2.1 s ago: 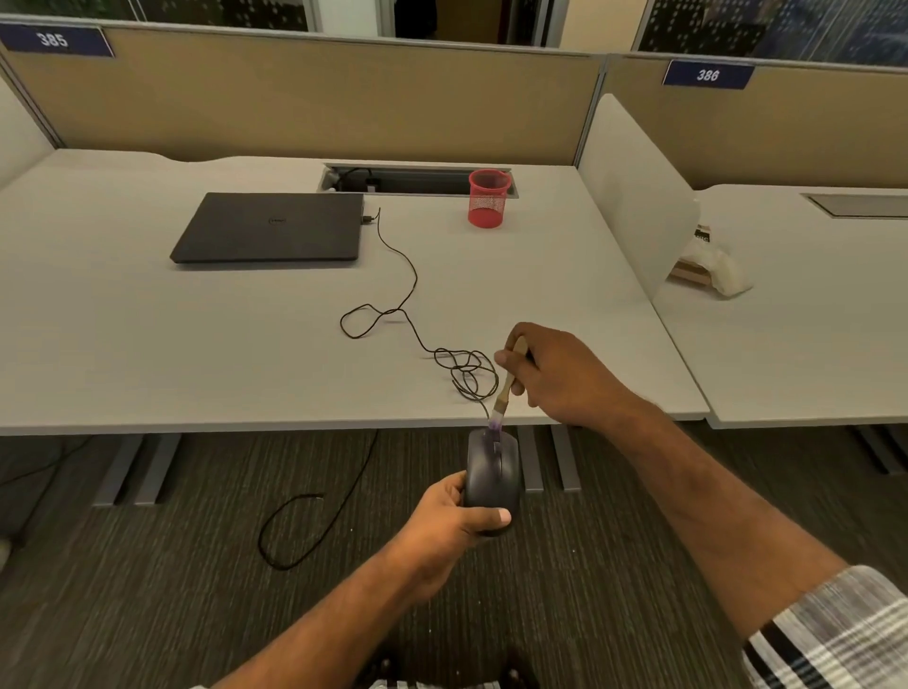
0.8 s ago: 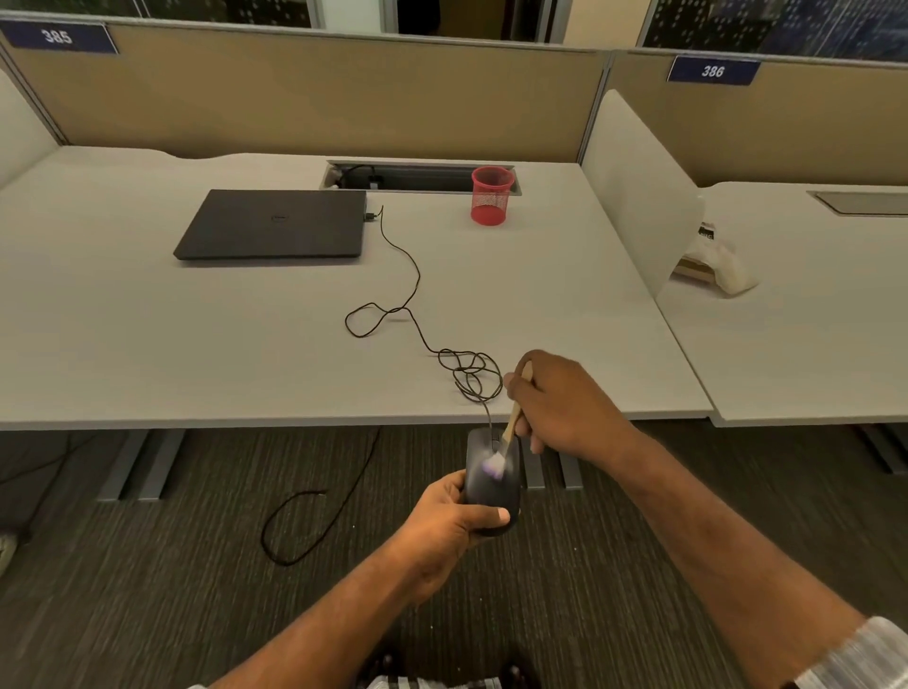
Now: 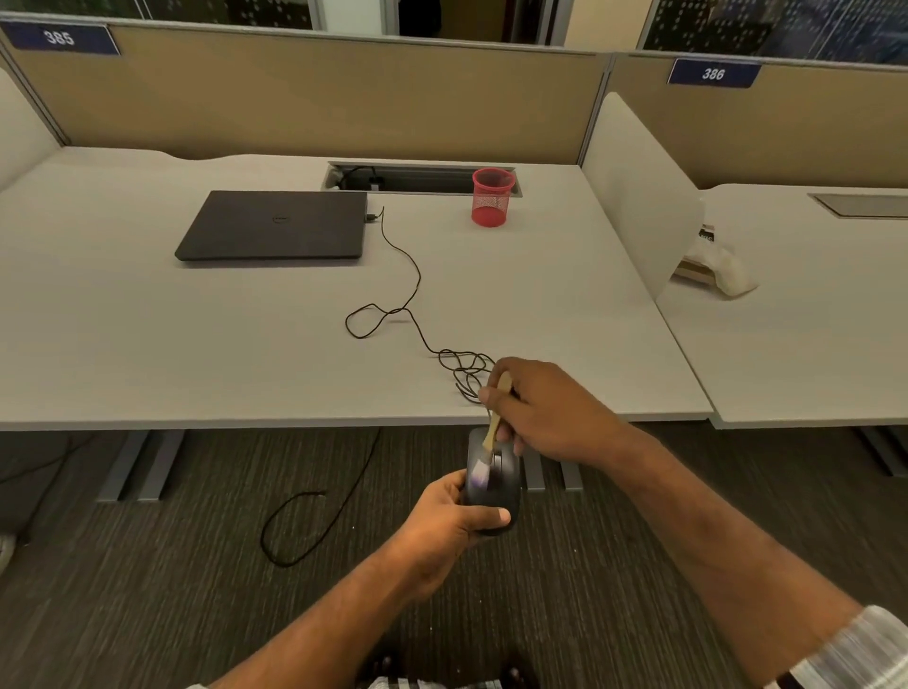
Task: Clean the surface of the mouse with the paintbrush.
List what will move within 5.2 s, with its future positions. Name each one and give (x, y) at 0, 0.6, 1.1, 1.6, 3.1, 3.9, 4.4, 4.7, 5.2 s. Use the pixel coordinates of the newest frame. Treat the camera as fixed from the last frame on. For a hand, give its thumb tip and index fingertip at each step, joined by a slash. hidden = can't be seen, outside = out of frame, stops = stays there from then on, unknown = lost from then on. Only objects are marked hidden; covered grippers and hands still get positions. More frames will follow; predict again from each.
black wired mouse: (494, 482) (493, 483) (486, 476) (488, 472) (482, 456) (482, 449) (486, 450) (482, 448) (476, 443)
wooden paintbrush with purple bristles: (494, 426) (470, 445) (492, 428) (512, 404) (546, 440) (517, 496) (509, 485) (547, 435) (559, 444)
left hand: (506, 519)/(502, 477) (506, 521)/(501, 480) (497, 515)/(496, 477) (499, 512)/(494, 474) (461, 436)/(479, 438) (461, 427)/(473, 430) (467, 429)/(481, 437) (463, 426)/(478, 430) (457, 419)/(475, 424)
right hand: (478, 386)/(487, 400) (443, 384)/(455, 394) (473, 390)/(481, 400) (506, 364)/(511, 383) (566, 437)/(546, 432) (517, 493)/(500, 492) (517, 485)/(494, 484) (565, 439)/(542, 432) (583, 443)/(555, 436)

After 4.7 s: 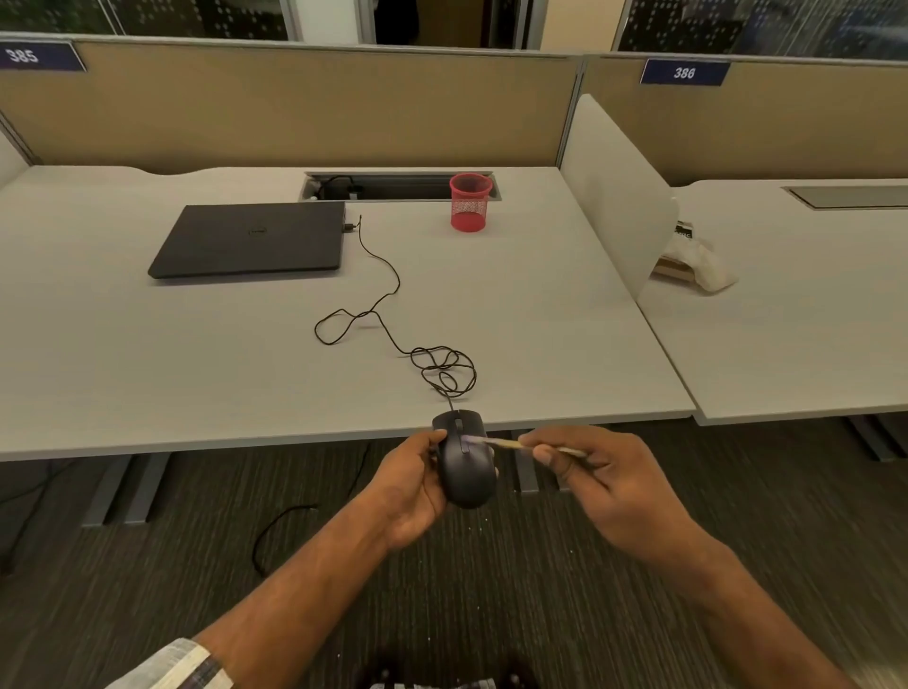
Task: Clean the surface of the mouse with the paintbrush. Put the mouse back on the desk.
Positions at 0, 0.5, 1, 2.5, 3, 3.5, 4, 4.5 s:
black wired mouse: (464, 459) (457, 453) (454, 456) (449, 420) (452, 388) (492, 346) (482, 320) (474, 300)
wooden paintbrush with purple bristles: (522, 446) (534, 455) (539, 454) (516, 383) (466, 361) (504, 321) (486, 295) (475, 279)
left hand: (443, 438)/(459, 440) (437, 430)/(457, 434) (433, 430)/(453, 435) (434, 396)/(446, 400) (439, 367)/(453, 371) (449, 329)/(448, 329) (437, 327)/(419, 297) (431, 301)/(409, 274)
right hand: (540, 450)/(517, 443) (558, 453)/(531, 446) (552, 442)/(535, 447) (513, 406)/(511, 385) (459, 376)/(458, 373) (501, 330)/(498, 333) (486, 304)/(485, 305) (479, 289)/(477, 286)

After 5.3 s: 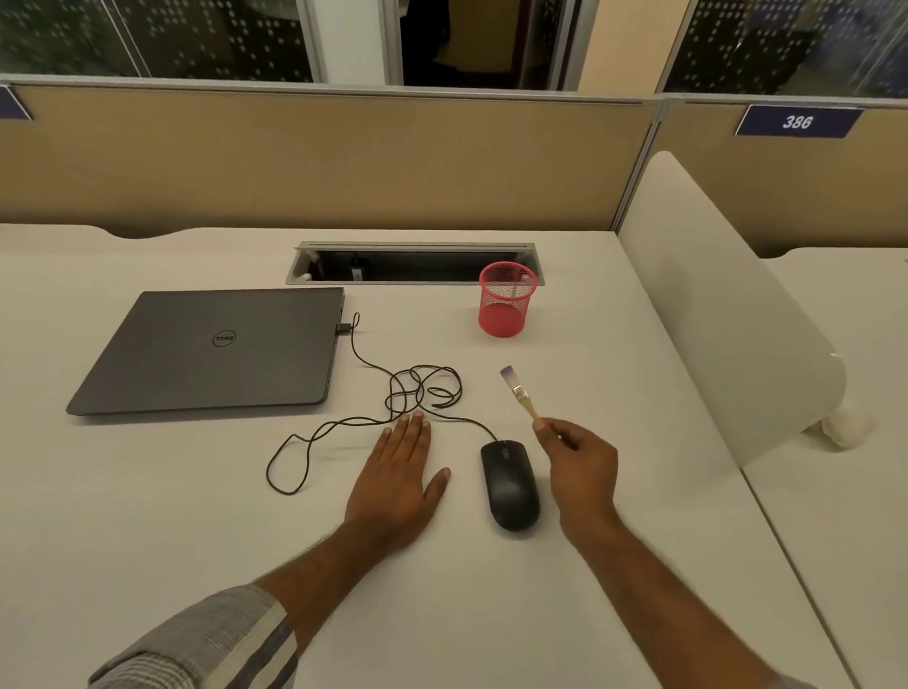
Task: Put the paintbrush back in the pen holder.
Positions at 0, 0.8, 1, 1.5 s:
wooden paintbrush with purple bristles: (533, 413) (526, 282) (529, 253) (518, 275)
right hand: (537, 421)/(540, 418) (524, 293)/(523, 291) (523, 261)/(526, 265) (523, 280)/(537, 284)

